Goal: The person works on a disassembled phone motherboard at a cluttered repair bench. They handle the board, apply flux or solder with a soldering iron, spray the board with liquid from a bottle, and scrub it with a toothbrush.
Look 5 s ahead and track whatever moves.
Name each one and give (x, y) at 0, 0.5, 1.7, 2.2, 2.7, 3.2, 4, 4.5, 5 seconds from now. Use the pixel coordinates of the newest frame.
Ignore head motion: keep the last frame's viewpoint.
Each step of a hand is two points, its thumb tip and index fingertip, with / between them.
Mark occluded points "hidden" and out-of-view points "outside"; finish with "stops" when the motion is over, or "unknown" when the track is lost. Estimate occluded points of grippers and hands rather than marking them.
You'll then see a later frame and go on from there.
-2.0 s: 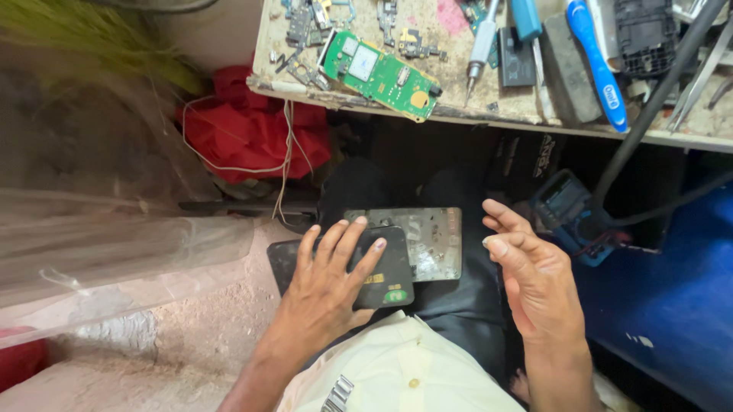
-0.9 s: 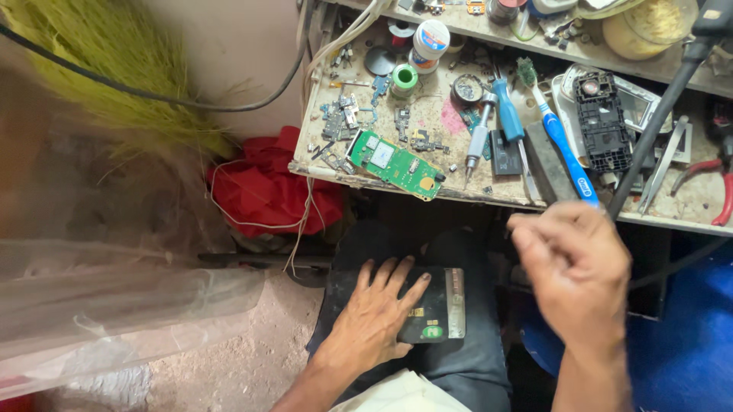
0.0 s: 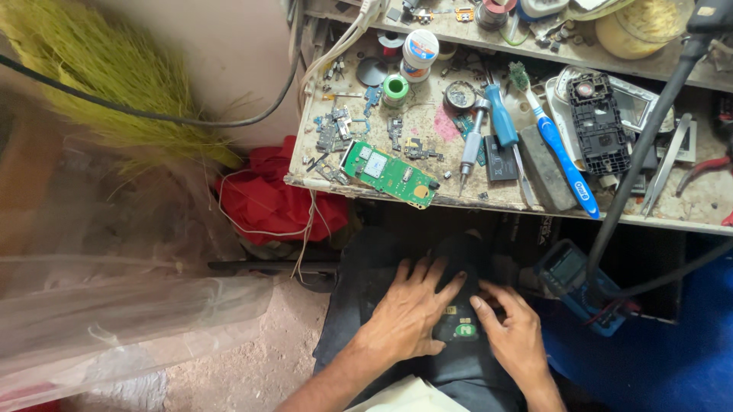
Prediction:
black tablet back cover with green sticker: (421, 304) (408, 275) hidden hidden hidden hidden hidden hidden hidden
tiny metal connector: (448, 174) (448, 174) (448, 174) (448, 174) (448, 174) (448, 174) (448, 174) (448, 174) (500, 311)
left hand: (437, 348)/(462, 274) (427, 306)/(437, 255) unknown
right hand: (475, 299)/(480, 283) (440, 259)/(445, 250) unknown

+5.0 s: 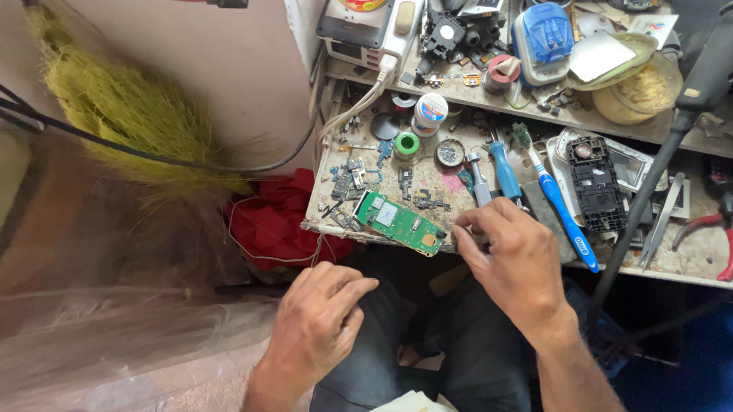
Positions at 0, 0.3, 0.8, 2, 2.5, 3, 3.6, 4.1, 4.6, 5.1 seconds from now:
tiny metal connector: (455, 227) (443, 254) (423, 302) hidden hidden (425, 288) (423, 247) (422, 247) hidden hidden
left hand: (356, 305)/(370, 280) (414, 312)/(416, 290) (413, 316)/(408, 309) (383, 226)/(374, 220) (367, 239)/(357, 230) (406, 308)/(401, 295) (357, 336)/(354, 321) (358, 337)/(355, 323) (358, 337)/(355, 326) (373, 341)/(373, 327)
right hand: (458, 228)/(464, 220) (466, 280)/(464, 275) (443, 309)/(445, 288) (395, 262)/(419, 233) (408, 272)/(437, 238) (422, 305)/(419, 290) (410, 261)/(403, 251) (407, 263)/(401, 253) (416, 264)/(415, 243) (408, 266)/(400, 245)

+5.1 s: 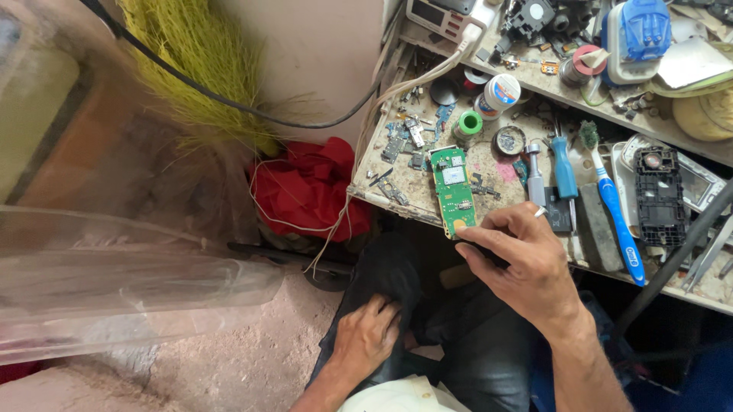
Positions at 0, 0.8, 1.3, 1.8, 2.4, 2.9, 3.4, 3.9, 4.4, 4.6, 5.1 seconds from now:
green phone motherboard: (454, 192) (454, 192) (454, 192) (454, 192) (464, 191) (477, 190) (481, 193) (461, 204) (458, 206) (456, 206) (454, 211)
grey rectangular stone block: (599, 229) (599, 229) (599, 229) (599, 229) (599, 229) (599, 229) (599, 229) (599, 229) (602, 229) (601, 216) (483, 188)
blue and white toothbrush: (610, 200) (610, 200) (610, 200) (610, 200) (610, 200) (610, 200) (610, 200) (610, 200) (598, 205) (595, 200) (597, 207)
left hand: (396, 320)/(398, 306) (394, 322)/(397, 305) (394, 320)/(396, 305) (395, 316)/(397, 303) (473, 253)/(480, 229) (477, 248)/(485, 226) (445, 264)/(442, 249) (432, 240)/(445, 247) stops
right hand: (462, 249)/(463, 227) (458, 243)/(460, 227) (458, 246)/(459, 226) (476, 249)/(487, 227) (574, 297)/(594, 285) (527, 314)/(535, 303) (642, 258)/(660, 252) (612, 284)/(651, 273) (633, 264)/(652, 246) (660, 252)/(661, 231) (527, 226)/(534, 185)

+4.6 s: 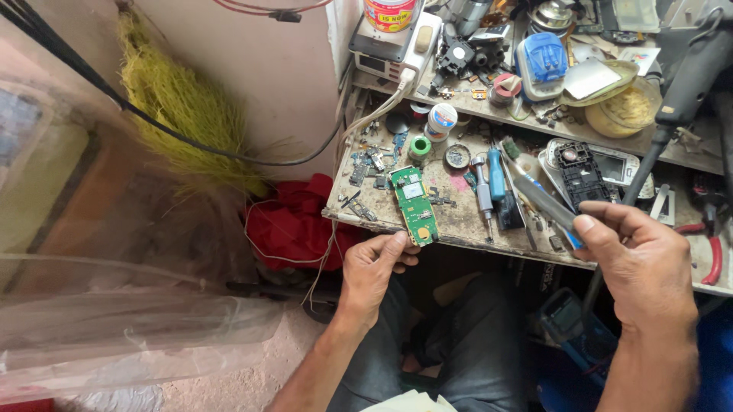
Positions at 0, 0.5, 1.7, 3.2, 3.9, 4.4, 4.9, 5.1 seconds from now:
green phone motherboard: (413, 206) (413, 211) (412, 203) (428, 195) stops
grey rectangular stone block: (545, 204) (437, 191) (419, 199) stops
left hand: (400, 236)/(414, 243) (403, 238)/(415, 242) (407, 245)/(400, 237) (430, 239)/(434, 227) stops
right hand: (583, 222)/(586, 206) (465, 211)/(466, 179) (459, 222)/(462, 195) (496, 238)/(503, 228) stops

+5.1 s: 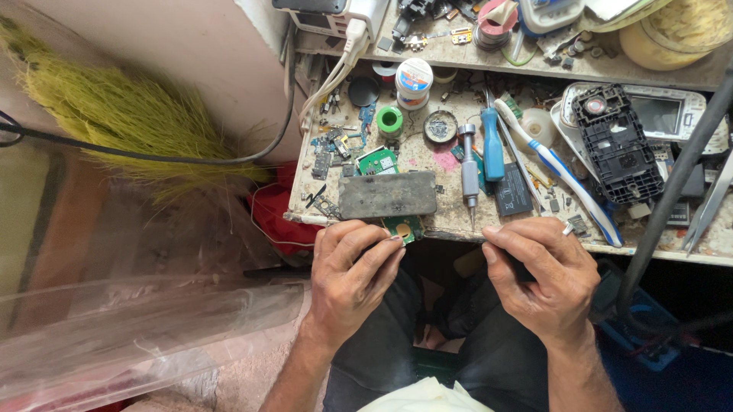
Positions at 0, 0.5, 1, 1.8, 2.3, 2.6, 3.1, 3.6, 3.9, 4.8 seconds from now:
left hand: (399, 250)/(396, 239) (400, 251)/(397, 239) (398, 253)/(393, 239) (380, 343)/(379, 325) (381, 342)/(382, 325) (382, 343)/(382, 325) (382, 343)/(383, 325) (383, 342)/(384, 325) (383, 340)/(384, 325) (392, 335)/(395, 320)
right hand: (487, 243)/(492, 232) (485, 244)/(490, 231) (488, 243)/(493, 231) (397, 257)/(384, 245) (398, 254)/(384, 237) (397, 254)/(384, 237) (398, 254)/(386, 237) (398, 259)/(391, 237) (434, 290)/(452, 256) (468, 321)/(476, 312)

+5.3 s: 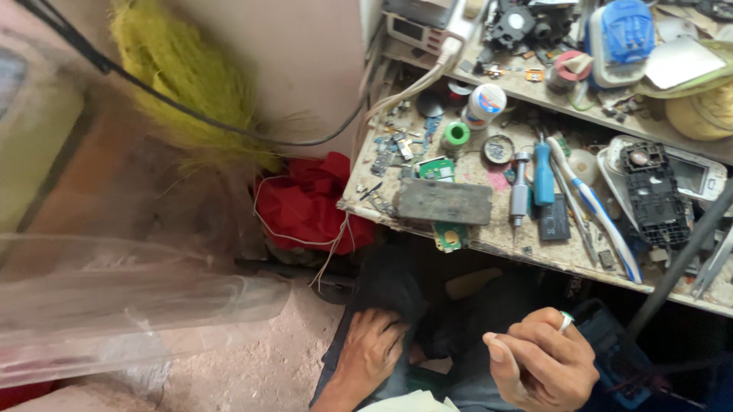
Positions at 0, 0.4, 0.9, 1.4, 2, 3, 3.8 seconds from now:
right hand: (489, 332)/(497, 330) (470, 324)/(481, 330) (448, 258)/(460, 267) (446, 254)/(459, 263) (445, 253)/(459, 264) (449, 261)/(445, 236) (510, 253)/(538, 250)

